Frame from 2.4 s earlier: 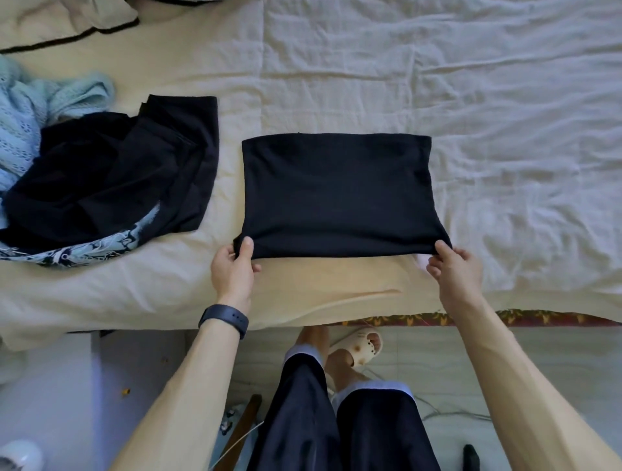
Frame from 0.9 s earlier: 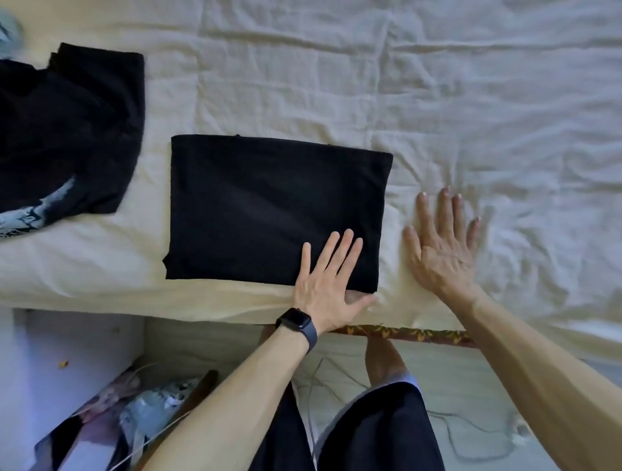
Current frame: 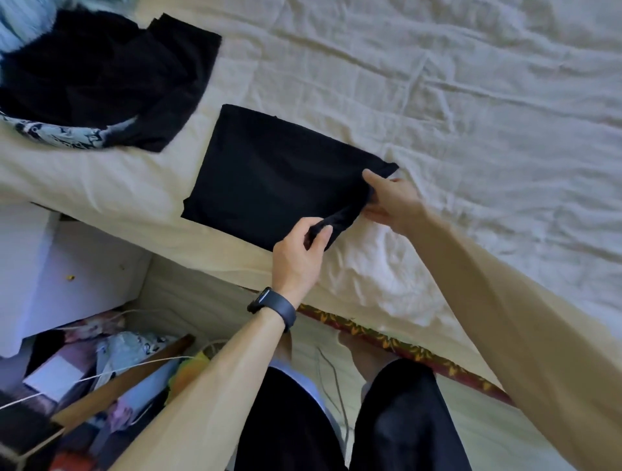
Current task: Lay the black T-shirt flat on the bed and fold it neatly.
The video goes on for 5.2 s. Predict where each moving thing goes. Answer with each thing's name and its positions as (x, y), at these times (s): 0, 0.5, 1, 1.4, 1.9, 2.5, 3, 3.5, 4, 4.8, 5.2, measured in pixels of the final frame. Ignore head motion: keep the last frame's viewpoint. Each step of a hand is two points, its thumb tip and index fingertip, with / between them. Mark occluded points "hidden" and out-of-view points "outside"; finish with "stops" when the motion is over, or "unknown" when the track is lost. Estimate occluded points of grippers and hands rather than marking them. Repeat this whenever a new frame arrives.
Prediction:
plain black folded T-shirt: (284, 180) (278, 180) (245, 171) (236, 178) (247, 173) (254, 181) (246, 191) (250, 188) (248, 193) (308, 227) (355, 211)
left hand: (325, 226)/(321, 224) (327, 236)/(328, 228) (205, 189)/(204, 186) (185, 200)/(195, 205) (185, 198)/(187, 206) (194, 204)/(190, 206) (216, 215)/(206, 178) (240, 193)/(246, 163) (274, 152)/(276, 139) (292, 180)/(303, 163) (313, 124)/(338, 80)
right hand: (363, 174)/(361, 190) (369, 184)/(371, 181) (265, 126)/(275, 126) (221, 120)/(231, 118) (244, 168)/(242, 152) (255, 234)/(259, 234) (264, 220)/(288, 215) (269, 167)/(296, 143) (247, 239)/(256, 241) (352, 258)/(360, 257) (450, 306)/(467, 301)

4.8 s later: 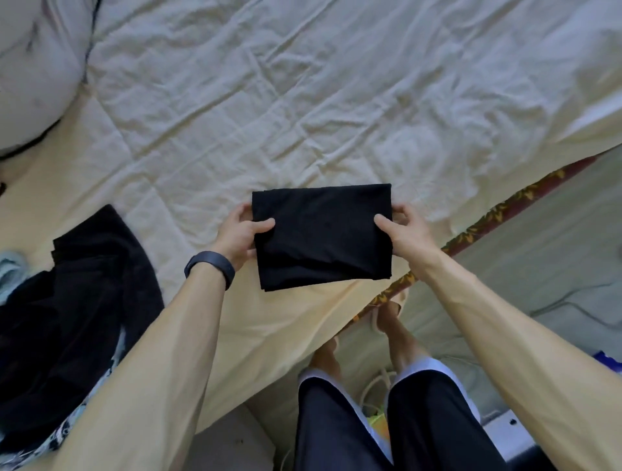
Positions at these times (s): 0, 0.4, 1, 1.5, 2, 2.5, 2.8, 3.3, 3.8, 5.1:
plain black folded T-shirt: (323, 236) (362, 160) hidden hidden hidden outside outside outside outside outside
left hand: (274, 222)/(265, 203) (256, 147)/(231, 101) unknown
right hand: (377, 215)/(380, 207) (520, 117)/(529, 96) unknown

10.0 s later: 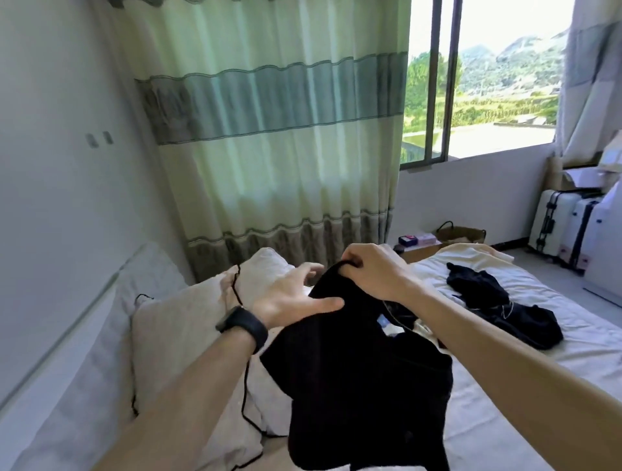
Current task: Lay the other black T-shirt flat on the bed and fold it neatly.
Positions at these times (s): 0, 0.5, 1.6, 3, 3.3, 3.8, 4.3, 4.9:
black T-shirt with butterfly print: (360, 379) (389, 317) (340, 414) outside outside outside outside outside
left hand: (341, 300)/(320, 284) (375, 239)/(375, 235) (218, 352)/(227, 355) outside outside outside outside outside
right hand: (340, 265)/(341, 267) (395, 316)/(395, 299) (393, 280)/(393, 274) (456, 442)/(448, 423) (538, 369)/(538, 376) outside outside (494, 444)/(493, 446)

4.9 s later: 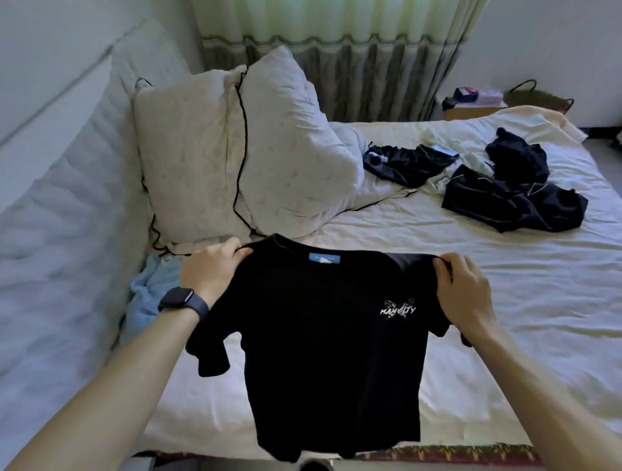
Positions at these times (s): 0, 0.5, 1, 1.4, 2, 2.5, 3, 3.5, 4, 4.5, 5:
black T-shirt with butterfly print: (332, 350) (332, 306) (334, 321) (335, 325) (340, 335) (340, 340) (337, 341) (337, 341) (337, 341) (352, 329) (356, 340)
left hand: (248, 248)/(232, 257) (287, 226)/(276, 229) (285, 345)/(271, 332) (284, 408)/(277, 406) (258, 431)/(252, 434) (251, 461)/(252, 466) (305, 398)/(298, 372) (340, 331)/(338, 310) (342, 331)/(338, 313) (346, 316)/(342, 310) (406, 282)/(402, 277)
right hand: (439, 261)/(438, 264) (391, 229)/(392, 234) (386, 345)/(400, 339) (399, 409)/(405, 414) (427, 431)/(432, 437) (440, 452)/(444, 456) (398, 410)/(401, 391) (363, 338)/(369, 319) (410, 281)/(410, 274) (437, 272)/(445, 273) (431, 291)/(437, 294)

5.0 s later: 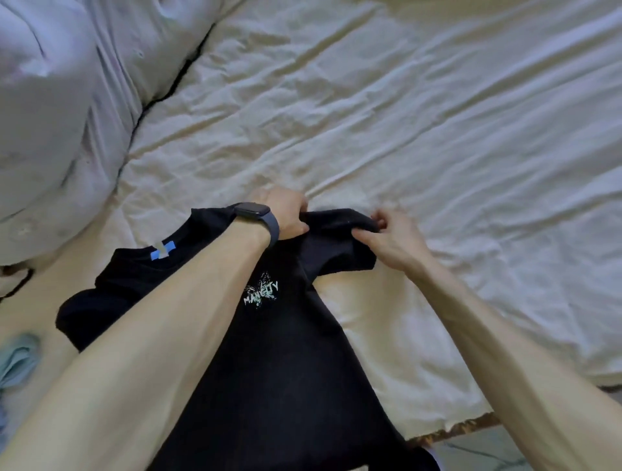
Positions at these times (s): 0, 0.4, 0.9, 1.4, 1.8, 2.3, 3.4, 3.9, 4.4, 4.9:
black T-shirt with butterfly print: (262, 354) (258, 349) (260, 349) (260, 348) (259, 348) (252, 355) (231, 368) (217, 363) (210, 379) (114, 422)
left hand: (308, 223)/(300, 213) (307, 222)/(298, 215) (326, 212)/(315, 197) (354, 183)/(349, 183) (345, 193)/(365, 184) (349, 178)/(361, 174) (133, 275)/(116, 245) (115, 259)/(117, 254) (90, 340)/(98, 337) (39, 364)/(33, 369)
right hand: (355, 230)/(367, 229) (348, 235)/(366, 230) (367, 251)/(371, 233) (359, 256)/(366, 255) (352, 256)/(354, 241) (371, 251)/(384, 277) (238, 231)/(233, 199) (228, 204)/(238, 203) (117, 314)/(108, 288) (81, 298)/(59, 302)

